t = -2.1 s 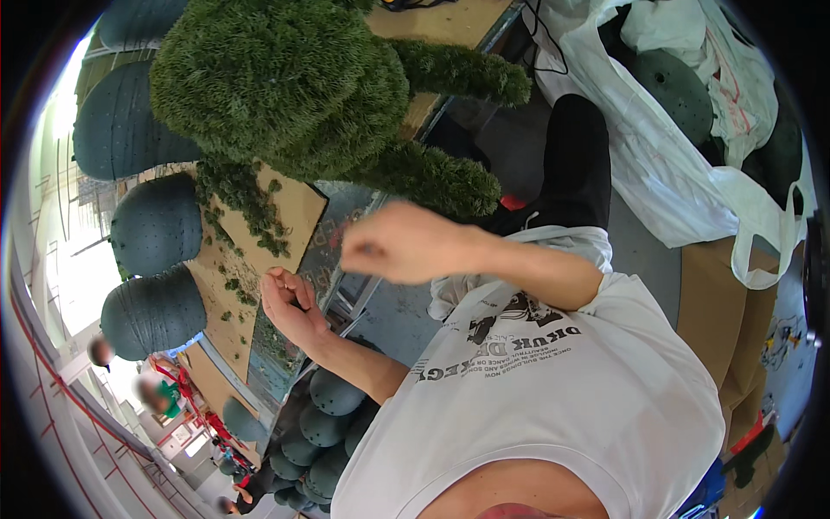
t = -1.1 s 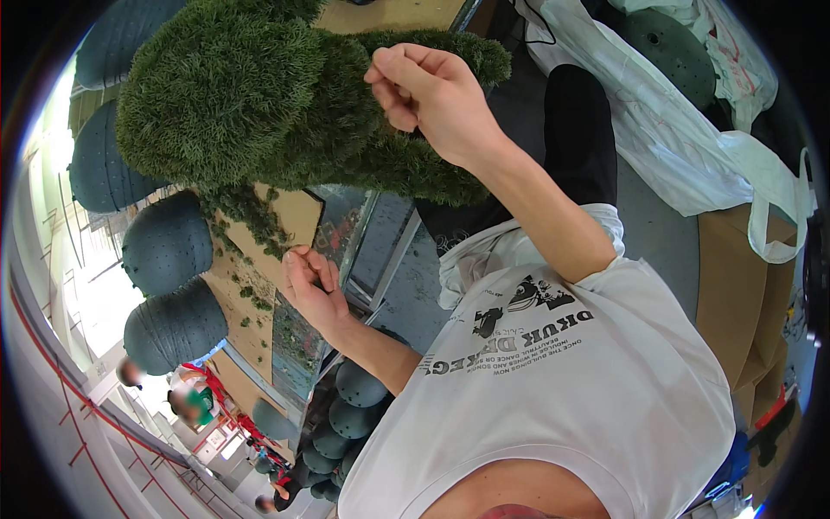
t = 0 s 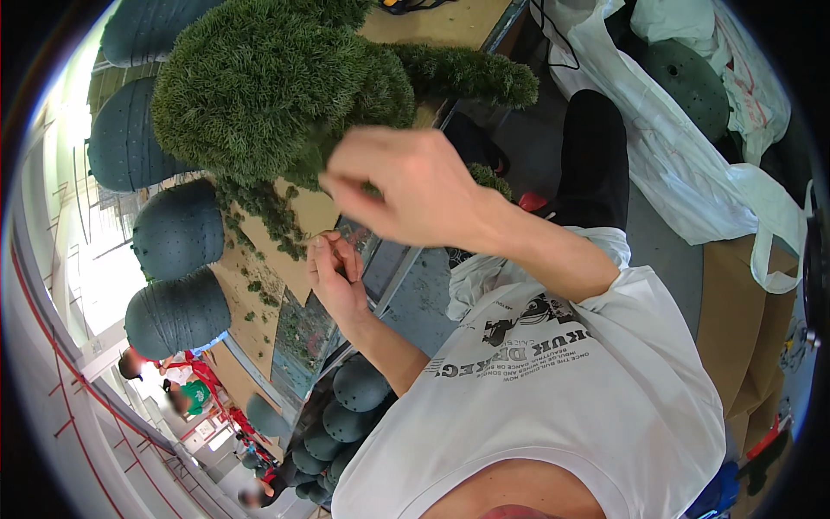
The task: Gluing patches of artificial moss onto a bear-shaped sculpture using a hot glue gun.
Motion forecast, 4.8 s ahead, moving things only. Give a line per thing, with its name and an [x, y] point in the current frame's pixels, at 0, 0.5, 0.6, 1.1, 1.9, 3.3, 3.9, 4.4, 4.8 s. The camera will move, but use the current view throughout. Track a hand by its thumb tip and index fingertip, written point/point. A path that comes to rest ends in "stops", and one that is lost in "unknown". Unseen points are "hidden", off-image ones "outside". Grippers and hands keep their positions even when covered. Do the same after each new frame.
small green moss tuft: [309, 166] [361, 207] [364, 215] [303, 223] [301, 249] [321, 247] [319, 257] [346, 283] [388, 282]
left hand: [315, 238]/[333, 235] [317, 231]/[338, 207] [338, 222]/[349, 195] [285, 236]/[304, 206] [289, 258]/[298, 238] [312, 259]/[320, 243] [312, 267]/[317, 251] [337, 293]/[343, 271] [375, 292]/[385, 266]
right hand: [334, 187]/[351, 185] [378, 221]/[393, 222] [379, 227]/[393, 234] [398, 222]/[409, 236] [332, 117]/[359, 140] [340, 231]/[340, 235] [394, 298]/[396, 303] [418, 300]/[405, 290] [453, 312]/[442, 302]

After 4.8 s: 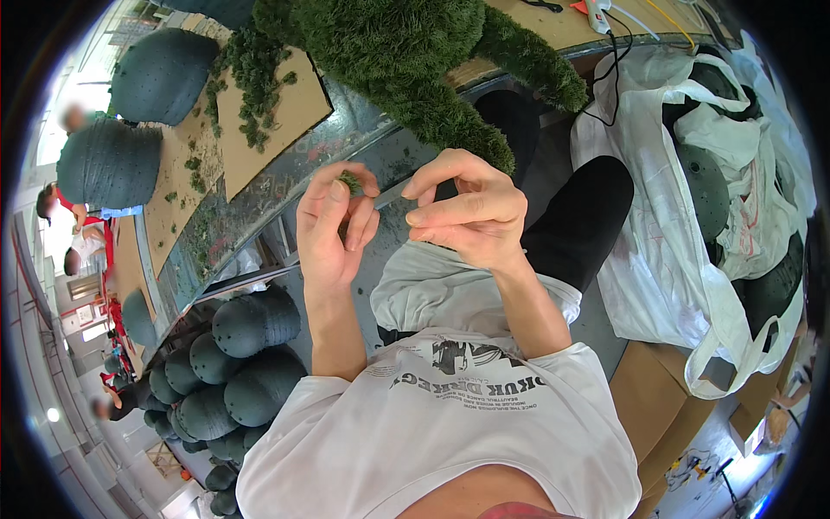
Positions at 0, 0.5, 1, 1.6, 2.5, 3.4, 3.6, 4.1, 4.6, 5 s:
small green moss tuft: [349, 183] [397, 318] hidden hidden hidden hidden hidden hidden hidden hidden
left hand: [329, 185]/[355, 165] [400, 319]/[397, 286] [593, 236]/[624, 215] [637, 273]/[664, 260] [630, 260]/[650, 256] [625, 249]/[651, 247] [623, 247]/[650, 247] [624, 245]/[649, 246] [630, 240]/[650, 239] [618, 237]/[622, 243]
right hand: [409, 243]/[410, 218] [436, 234]/[422, 213] [629, 252]/[630, 234] [626, 246]/[639, 230] [611, 253]/[630, 228] [620, 250]/[626, 228] [616, 255]/[628, 226] [614, 254]/[628, 223] [614, 253]/[631, 220] [593, 255]/[613, 230]

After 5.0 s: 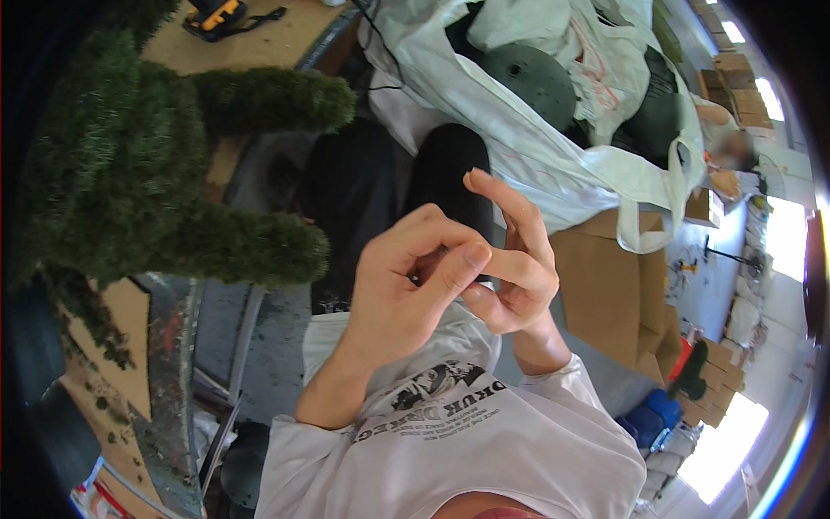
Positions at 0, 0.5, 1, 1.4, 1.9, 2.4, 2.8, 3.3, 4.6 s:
white and orange hot glue gun: outside outside [366, 29] [412, 77] [275, 166] [226, 200] [225, 216] [178, 198] [169, 194]
left hand: [475, 254]/[483, 247] [320, 343]/[334, 331] [134, 392]/[129, 367] unknown
right hand: [461, 277]/[465, 248] outside outside [406, 116]/[371, 97] [260, 230]/[233, 195] [226, 238]/[219, 214] [227, 240]/[219, 217] [185, 229]/[177, 204] [169, 227]/[176, 194]

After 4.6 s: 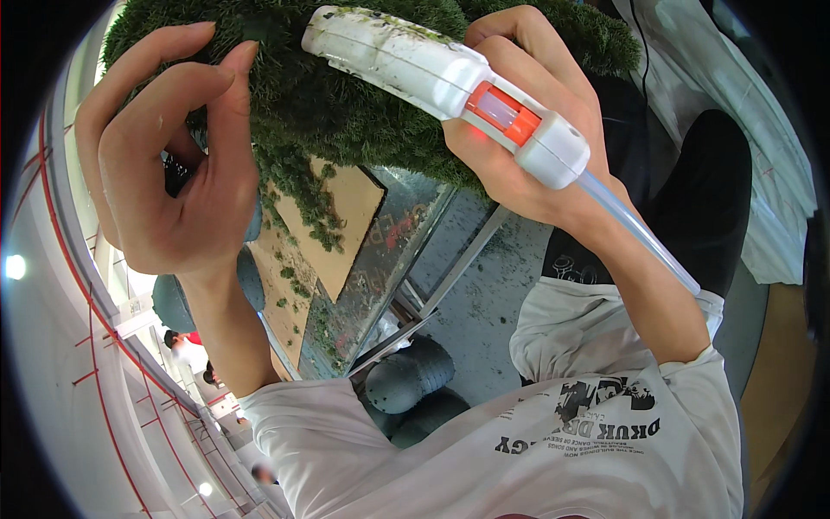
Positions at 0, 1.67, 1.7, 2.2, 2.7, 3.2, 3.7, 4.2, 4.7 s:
small green moss tuft: hidden hidden hidden hidden [433, 264] [464, 232] [538, 182] [551, 183] [539, 189]
white and orange hot glue gun: [445, 86] [456, 79] [458, 80] hidden outside hidden hidden hidden hidden
right hand: [444, 117]/[459, 84] [458, 101]/[457, 70] [460, 102]/[459, 72] outside outside unknown

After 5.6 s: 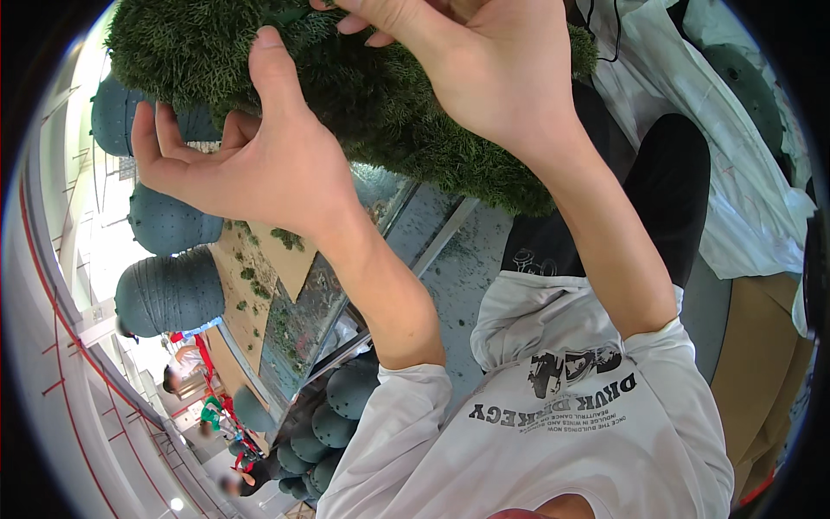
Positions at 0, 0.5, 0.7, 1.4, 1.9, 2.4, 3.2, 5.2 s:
small green moss tuft: [393, 68] [325, 20] [332, 20] [328, 95] [348, 70] [316, 9] hidden hidden
left hand: [281, 36]/[149, 109] [281, 32]/[161, 99] [273, 42]/[161, 100] [288, 31]/[170, 97] [274, 38]/[164, 98] [275, 44]/[163, 102] [281, 40]/[170, 96] unknown
right hand: outside [341, 26]/[345, 4] [346, 37]/[348, 6] [337, 104]/[333, 78] [362, 91]/[362, 52] [340, 13]/[352, 1] [321, 17]/[341, 13] outside

